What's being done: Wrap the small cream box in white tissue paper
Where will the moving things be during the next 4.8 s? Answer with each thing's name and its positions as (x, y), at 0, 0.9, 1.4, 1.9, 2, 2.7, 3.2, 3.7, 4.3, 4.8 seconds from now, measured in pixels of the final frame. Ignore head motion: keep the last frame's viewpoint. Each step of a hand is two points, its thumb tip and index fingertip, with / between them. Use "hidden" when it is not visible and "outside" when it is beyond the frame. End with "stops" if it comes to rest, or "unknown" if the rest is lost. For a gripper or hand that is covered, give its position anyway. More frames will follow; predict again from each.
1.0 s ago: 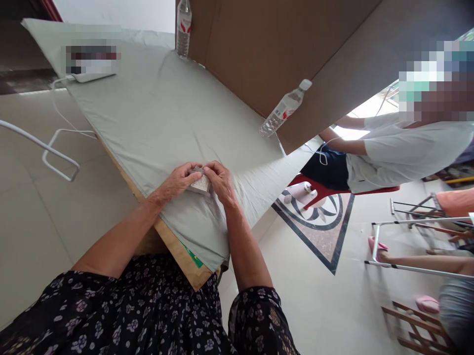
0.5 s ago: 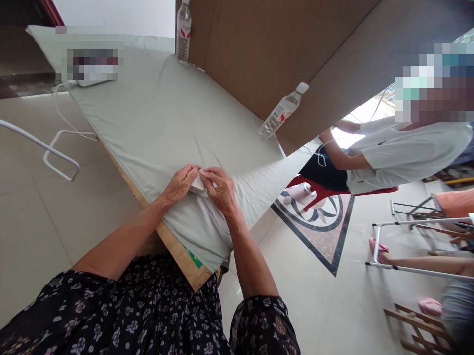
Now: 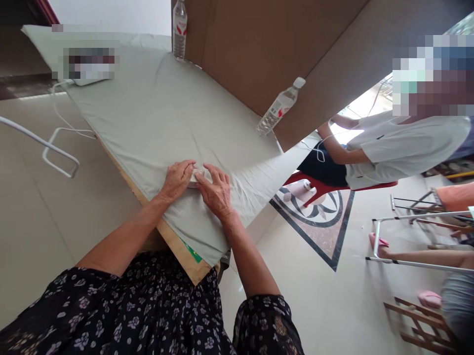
left hand: (192, 166)/(197, 163) (189, 167)/(191, 159) (190, 169)/(191, 157) (196, 176)/(196, 158) (196, 176)/(197, 158) (191, 166)/(190, 152) (190, 166)/(194, 160) (188, 169)/(190, 162) (190, 176)/(192, 165) (193, 180)/(196, 165)
right hand: (198, 183)/(193, 176) (194, 186)/(209, 160) (199, 184)/(210, 165) (200, 184)/(209, 166) (199, 184)/(207, 168) (196, 185)/(206, 165) (195, 187)/(205, 166) (194, 190)/(202, 168) (195, 192)/(202, 170) (196, 192)/(201, 173)

